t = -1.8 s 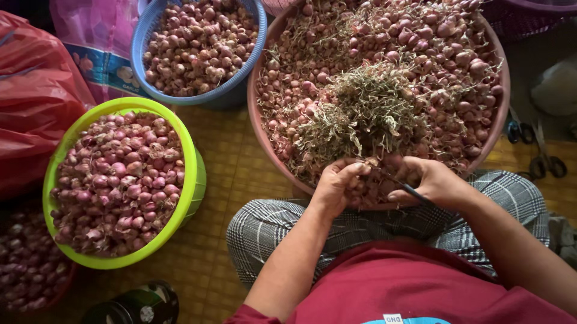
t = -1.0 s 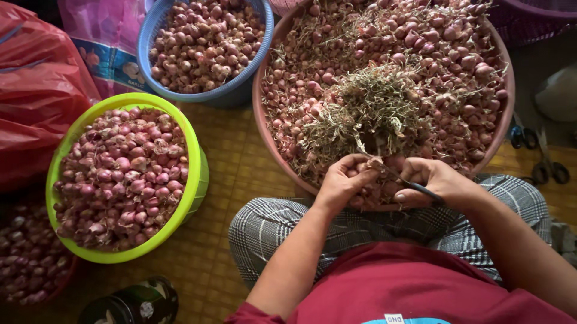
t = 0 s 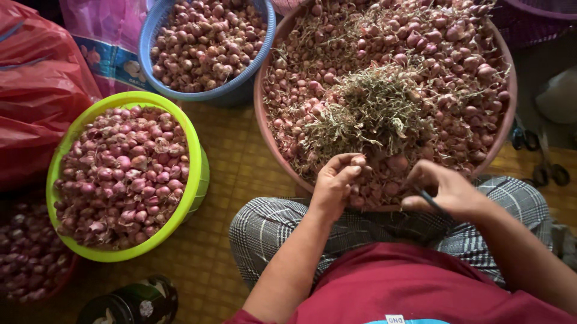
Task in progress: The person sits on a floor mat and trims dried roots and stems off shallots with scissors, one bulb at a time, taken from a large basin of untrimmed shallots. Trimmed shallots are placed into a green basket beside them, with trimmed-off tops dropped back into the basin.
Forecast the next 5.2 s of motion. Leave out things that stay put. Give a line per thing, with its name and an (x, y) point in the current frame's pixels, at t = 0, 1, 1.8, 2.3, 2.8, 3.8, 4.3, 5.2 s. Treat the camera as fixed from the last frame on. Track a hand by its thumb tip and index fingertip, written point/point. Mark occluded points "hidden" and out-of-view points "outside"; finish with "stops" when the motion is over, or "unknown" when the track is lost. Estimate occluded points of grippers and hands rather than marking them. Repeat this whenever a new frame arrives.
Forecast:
dark-handled scissors: (424, 195) (381, 208) (385, 143) (327, 117) outside (407, 62) (405, 82) (425, 120)
tied bunch of shallots with dried stems: (373, 113) (373, 113) (373, 113) (355, 116) (364, 45) (378, 96) (367, 98) (366, 102)
small pale shallot: (358, 162) (341, 178) (340, 178) hidden hidden hidden hidden hidden
left hand: (357, 167)/(358, 156) (339, 180)/(342, 173) (335, 175)/(340, 168) (320, 170)/(324, 165) (302, 169)/(306, 163) (306, 71)/(288, 45) (360, 124)/(347, 109) (332, 120)/(344, 107)
right hand: (406, 203)/(410, 184) (362, 214)/(369, 195) (374, 163)/(383, 133) (343, 124)/(330, 105) (403, 5)/(385, 1) (372, 92)/(369, 67) (386, 105)/(389, 72) (417, 133)/(407, 102)

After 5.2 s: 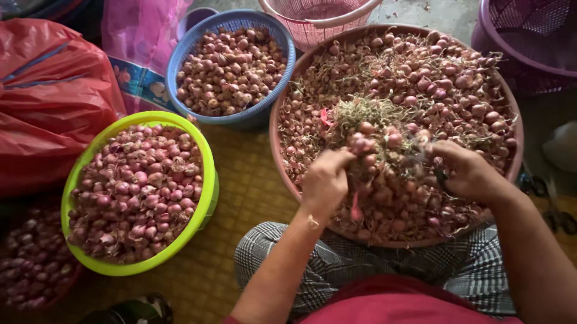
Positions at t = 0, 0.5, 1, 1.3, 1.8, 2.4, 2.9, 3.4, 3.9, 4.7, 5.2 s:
dark-handled scissors: (435, 168) (440, 189) (394, 201) (392, 192) (391, 193) (394, 210) (380, 210) (378, 215) (400, 223) (399, 225) (399, 244)
tied bunch of shallots with dried stems: (377, 144) (361, 145) stops
left hand: (343, 162)/(355, 150) (354, 172)/(351, 161) (355, 172)/(351, 168) (360, 173)/(359, 170) (354, 169)/(348, 156) (354, 187)/(347, 174) (356, 196)/(349, 184) (347, 189)/(339, 183) (365, 209)/(351, 199) (332, 193)/(333, 194) (352, 212)/(346, 207)
right hand: (426, 179)/(418, 149) (436, 219)/(441, 179) (390, 215)/(396, 212) (387, 206)/(393, 203) (392, 212)/(391, 206) (393, 230)/(393, 224) (373, 219)/(381, 219) (369, 225)/(378, 225) (393, 241)/(395, 228) (390, 236)/(393, 224) (386, 257)/(397, 247)

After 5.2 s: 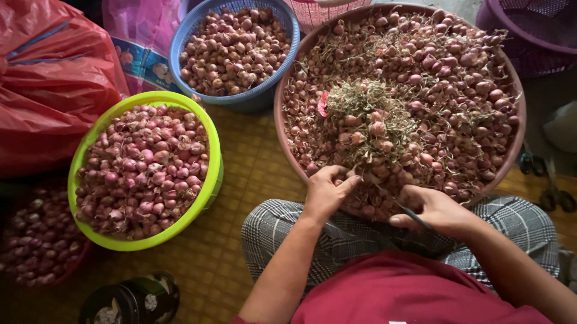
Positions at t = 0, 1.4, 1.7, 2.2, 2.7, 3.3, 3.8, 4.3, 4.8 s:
dark-handled scissors: (403, 209) (412, 203) (416, 204) (406, 195) (406, 190) (428, 203) (425, 202) (400, 193) (404, 189)
left hand: (357, 179)/(351, 175) (377, 160)/(370, 156) (377, 173)/(374, 161) (373, 166)/(371, 163) (367, 168)/(366, 166) (375, 176)/(362, 166) (379, 176)/(365, 165) (369, 174)/(364, 169) (371, 178)/(367, 166)
right hand: (391, 220)/(401, 213) (407, 217)/(407, 207) (408, 216)/(407, 207) (398, 204)/(400, 202) (396, 199)/(401, 197) (421, 217)/(419, 211) (421, 216)/(421, 211) (391, 202)/(395, 201) (394, 200)/(400, 198)

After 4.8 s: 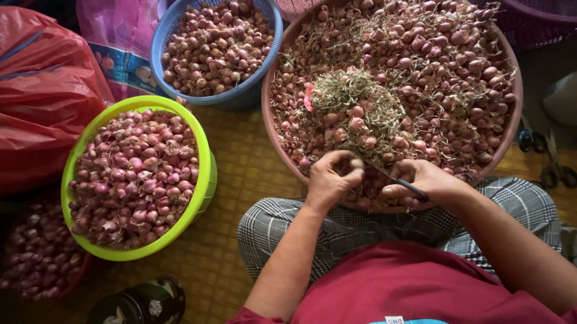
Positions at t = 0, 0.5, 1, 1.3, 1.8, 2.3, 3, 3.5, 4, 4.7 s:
dark-handled scissors: (395, 180) (410, 189) (409, 200) (390, 193) (389, 189) (392, 187) (424, 184) (422, 164) (392, 152) (370, 130)
small reddish shallot: hidden hidden (342, 172) (338, 172) (345, 175) (350, 175) (298, 149) hidden hidden hidden
left hand: (360, 172)/(355, 160) (333, 159)/(331, 168) (353, 177)/(346, 169) (348, 178)/(340, 170) (355, 182)/(349, 173) (357, 183)/(353, 173) (303, 149)/(301, 142) (228, 8)/(214, 16) (329, 119)/(325, 110) (343, 120)/(334, 114)
right hand: (386, 192)/(392, 189) (406, 206)/(407, 196) (401, 213)/(409, 203) (378, 208)/(386, 196) (378, 201)/(384, 195) (382, 200)/(385, 191) (412, 198)/(408, 176) (414, 175)/(413, 155) (385, 162)/(389, 151) (362, 139)/(373, 142)

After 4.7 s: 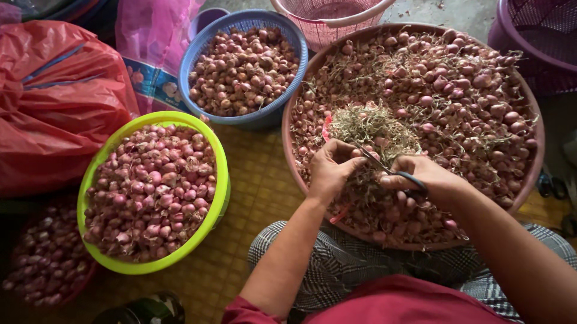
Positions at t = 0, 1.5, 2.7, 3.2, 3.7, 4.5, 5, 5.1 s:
dark-handled scissors: (390, 172) (384, 197) (394, 191) (396, 207) (389, 199) (394, 202) (403, 208) (399, 206)
round pink shallot: hidden hidden hidden (349, 162) (357, 168) (357, 172) (364, 175) (372, 178)
left hand: (363, 159)/(355, 152) (342, 161)/(337, 153) (369, 167)/(357, 160) (354, 163)/(344, 160) (356, 169)/(350, 167) (353, 168)/(352, 164) (371, 181)/(359, 171) (378, 185)/(366, 176)
right hand: (382, 180)/(392, 184) (372, 203)/(379, 202) (385, 200)/(392, 199) (384, 218)/(390, 207) (378, 208)/(388, 205) (381, 207)/(389, 199) (387, 226)/(406, 203) (387, 223)/(405, 202)

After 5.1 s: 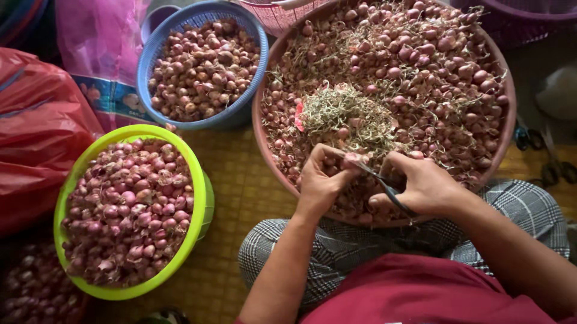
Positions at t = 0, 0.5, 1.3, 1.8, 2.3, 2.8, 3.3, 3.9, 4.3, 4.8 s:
dark-handled scissors: (383, 184) (392, 178) (377, 164) (368, 186) (385, 201) (401, 190) (402, 199) (389, 189) stops
round pink shallot: (352, 160) (339, 156) hidden hidden hidden hidden hidden hidden hidden hidden
left hand: (359, 166)/(345, 159) (344, 156)/(336, 152) (337, 134)/(332, 131) (323, 162)/(318, 162) (323, 162)/(320, 160) (333, 170)/(329, 174) (359, 162)/(351, 154) (358, 170)/(353, 154) (358, 167)/(353, 157) (354, 165)/(350, 158)
right hand: (373, 203)/(389, 179) (376, 191)/(386, 176) (367, 178)/(375, 174) (361, 198)/(368, 195) (380, 218)/(385, 213) (385, 198)/(388, 190) (398, 215)/(400, 207) (380, 198)/(386, 196) (375, 197)/(384, 192) (375, 197)/(384, 190)

